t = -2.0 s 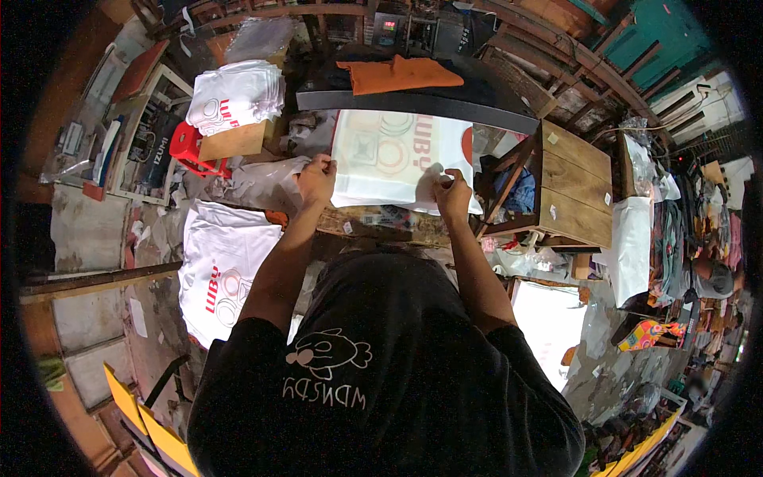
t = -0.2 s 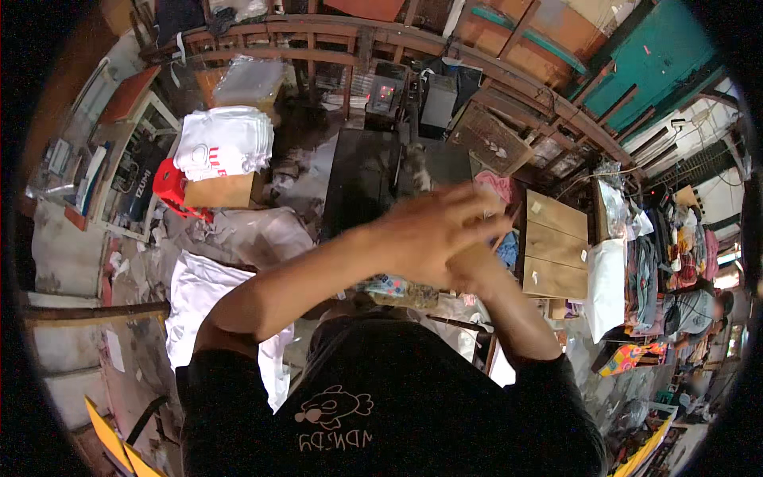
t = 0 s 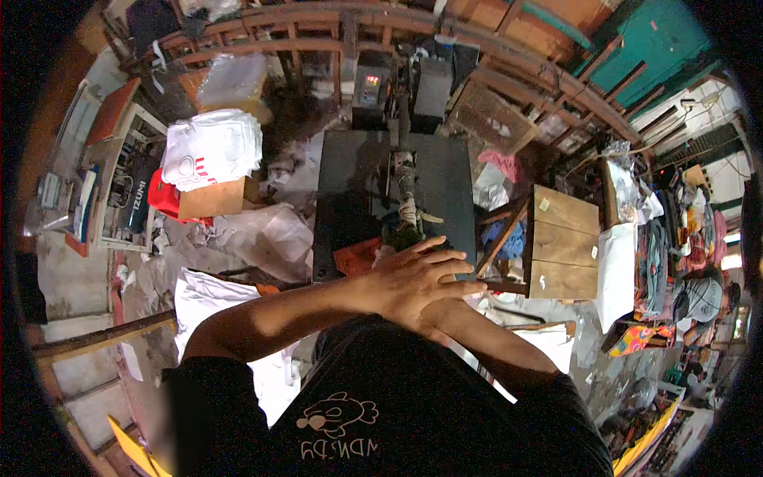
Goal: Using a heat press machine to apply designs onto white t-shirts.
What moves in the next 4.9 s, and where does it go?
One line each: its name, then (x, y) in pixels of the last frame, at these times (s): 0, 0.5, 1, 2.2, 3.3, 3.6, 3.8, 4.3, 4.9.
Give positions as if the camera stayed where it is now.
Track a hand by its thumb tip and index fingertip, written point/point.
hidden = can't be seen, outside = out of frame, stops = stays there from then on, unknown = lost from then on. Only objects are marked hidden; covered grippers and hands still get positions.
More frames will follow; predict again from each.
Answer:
black heat press lid with lever: (397, 200) (394, 177) (414, 186) (497, 289) stops
translucent transfer sheet: hidden hidden hidden (505, 393) (505, 388) (508, 388) (508, 385) (505, 378) (514, 356)
left hand: (436, 346)/(479, 293) (435, 314)/(466, 277) (422, 318)/(442, 280) (479, 401)/(478, 393) (482, 425)/(483, 420) (491, 419)/(488, 412) (495, 412)/(491, 405) (510, 388)/(504, 381) (532, 358)/(527, 351)
right hand: (400, 298)/(403, 282) (387, 306)/(390, 292) (370, 296)/(375, 282) (479, 426)/(470, 424) (486, 437)/(488, 439) (476, 432)/(490, 437) unknown

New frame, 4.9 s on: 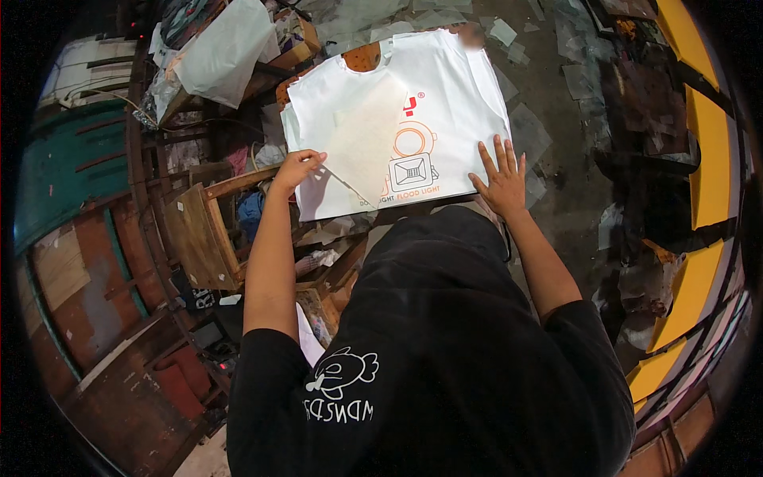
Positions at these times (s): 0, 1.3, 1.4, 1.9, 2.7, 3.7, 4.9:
translucent transfer sheet: (360, 137) (291, 142) (288, 147) (220, 210) (164, 291) (197, 251) (196, 251)
left hand: (325, 155)/(323, 164) (227, 158)/(232, 165) (219, 154)/(224, 161) (158, 266)/(162, 255) (164, 285)/(166, 283) (237, 237)/(211, 234) (237, 235)/(209, 231)
right hand: (473, 175)/(481, 143) (475, 168)/(486, 141) (462, 160)/(475, 135) (409, 144)/(423, 121) (414, 143)/(419, 116) (392, 141)/(402, 106) (430, 202)/(423, 168)

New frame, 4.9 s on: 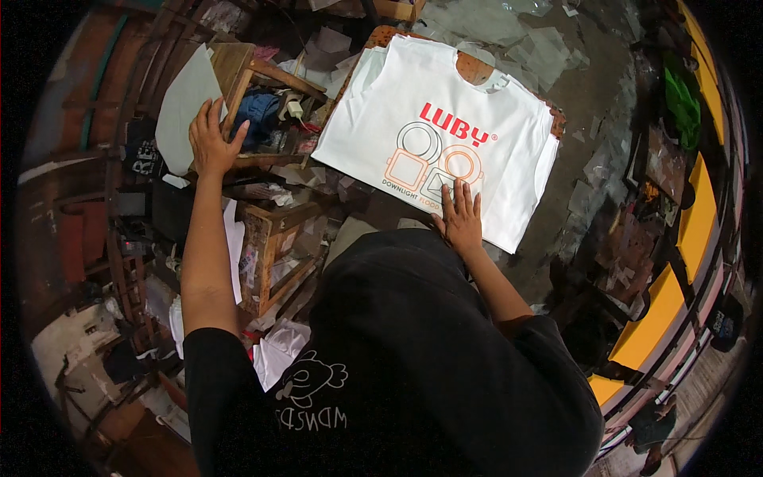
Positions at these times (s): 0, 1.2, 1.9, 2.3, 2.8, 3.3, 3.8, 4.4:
black heat press lid with lever: (174, 215) (174, 215) (174, 215) (174, 215) (191, 244) (189, 243) (167, 272) (148, 251)
orange cloth: hidden hidden hidden hidden hidden (199, 315) (191, 286) (133, 283)
left hand: (245, 122)/(221, 98) (227, 285)/(215, 277) (244, 251)/(228, 247) (249, 255)/(233, 252) (240, 265)/(229, 256) (227, 263)/(218, 253) (187, 280)/(184, 274) (140, 282)/(136, 273)
right hand: (433, 214)/(448, 184) (209, 305)/(197, 288) (214, 300)/(222, 274) (197, 308)/(211, 283) (195, 315)/(211, 286) (205, 314)/(200, 278) (129, 321)/(113, 308) (211, 289)/(216, 279)

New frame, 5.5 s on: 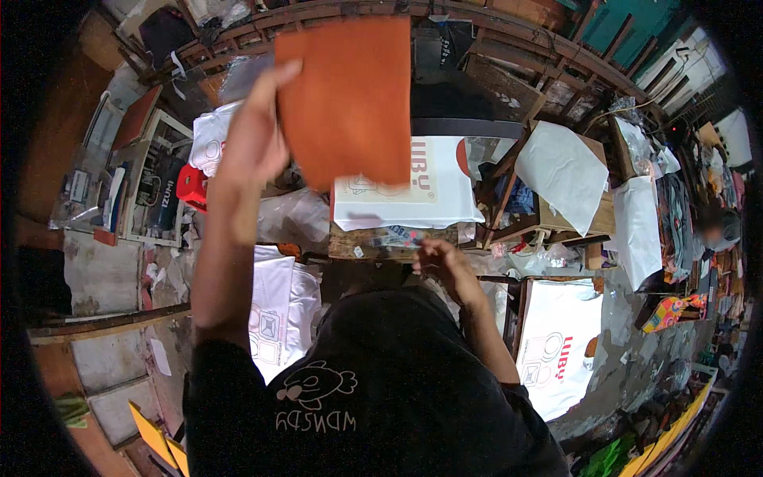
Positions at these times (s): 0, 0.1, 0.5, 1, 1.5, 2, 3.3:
orange cloth: (346, 101) (338, 205) (339, 307) (382, 165) (376, 141) (364, 134) hidden
left hand: (292, 75)/(323, 66) (289, 168)/(316, 159) (312, 275)/(323, 274) (299, 244)/(286, 237) stops
right hand: (443, 251)/(417, 243) (451, 234)/(391, 233) (345, 281)/(340, 288) (375, 170)/(377, 157) (375, 155)/(378, 151) (353, 149)/(356, 137) (353, 157)/(356, 147)

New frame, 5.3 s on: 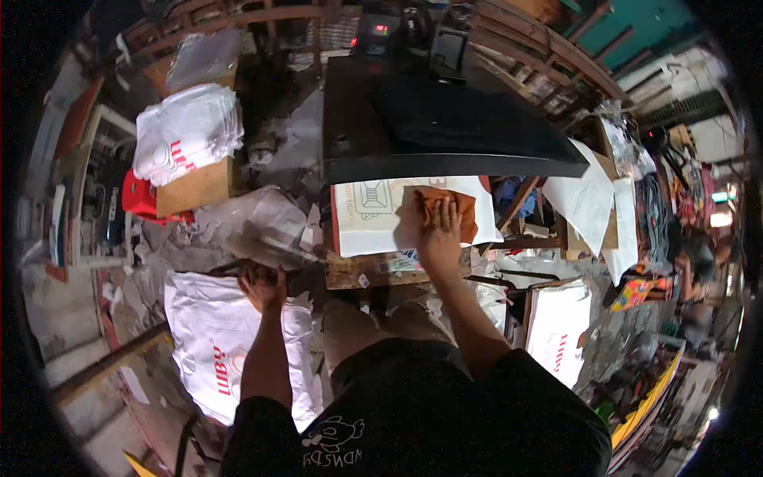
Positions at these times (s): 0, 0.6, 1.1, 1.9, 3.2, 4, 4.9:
white t-shirt with transfer sheet: (408, 212) (408, 212) (408, 212) (408, 212) (408, 212) (408, 190) (436, 284)
orange cloth: (447, 213) (369, 211) (443, 200) (375, 182) (500, 275) (488, 120) (488, 120)
left hand: (280, 268)/(262, 264) (283, 268)/(267, 268) (283, 269)/(268, 268) (285, 268)/(269, 266) (291, 269)/(275, 257) (344, 261)/(343, 255) (334, 296)/(369, 295)
right hand: (416, 234)/(424, 213) (363, 235)/(360, 209) (414, 217)/(410, 203) (369, 198)/(367, 178) (540, 263)/(523, 269) (443, 290)/(429, 286) (464, 383)/(456, 376)

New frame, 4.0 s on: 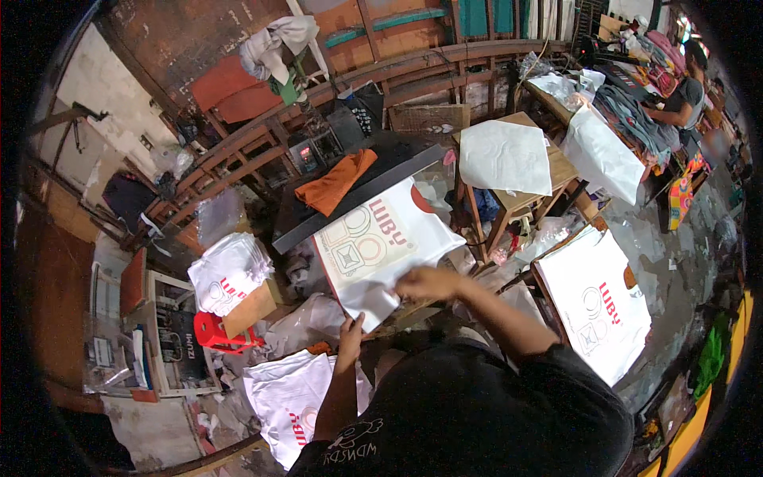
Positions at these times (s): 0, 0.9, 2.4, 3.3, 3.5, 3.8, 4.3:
white t-shirt with transfer sheet: (376, 244) (410, 308) (666, 286) (612, 308) stops
left hand: (361, 315)/(363, 313) (345, 332)/(374, 326) (600, 214)/(599, 217) (539, 258)/(534, 260) (535, 261)/(529, 263) (533, 262)/(527, 263) (528, 262)/(521, 263)
right hand: (391, 292)/(395, 297) (468, 366)/(463, 363) (659, 386)/(657, 383) (597, 397)/(592, 400) (592, 398)/(587, 402) stops

